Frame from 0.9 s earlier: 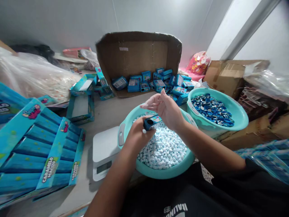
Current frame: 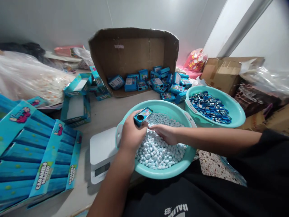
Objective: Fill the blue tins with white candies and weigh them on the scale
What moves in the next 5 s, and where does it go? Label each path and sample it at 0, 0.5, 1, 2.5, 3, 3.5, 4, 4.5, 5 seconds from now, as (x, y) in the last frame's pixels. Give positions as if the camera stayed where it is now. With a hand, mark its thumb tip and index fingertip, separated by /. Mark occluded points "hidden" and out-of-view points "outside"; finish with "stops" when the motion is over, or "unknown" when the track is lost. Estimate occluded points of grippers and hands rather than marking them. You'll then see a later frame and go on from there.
blue candy tin: (143, 116) (145, 117) (149, 121) (151, 122) (150, 120) (149, 122) (151, 122) (153, 122) (147, 117)
handful of white candies: hidden hidden (159, 104) (152, 107) hidden hidden hidden hidden hidden
left hand: (146, 122)/(143, 111) (146, 125)/(141, 115) (151, 127)/(151, 118) (154, 127)/(154, 115) (154, 126)/(150, 116) (152, 127)/(150, 117) (154, 125)/(152, 117) (153, 126)/(154, 116) (152, 123)/(144, 110)

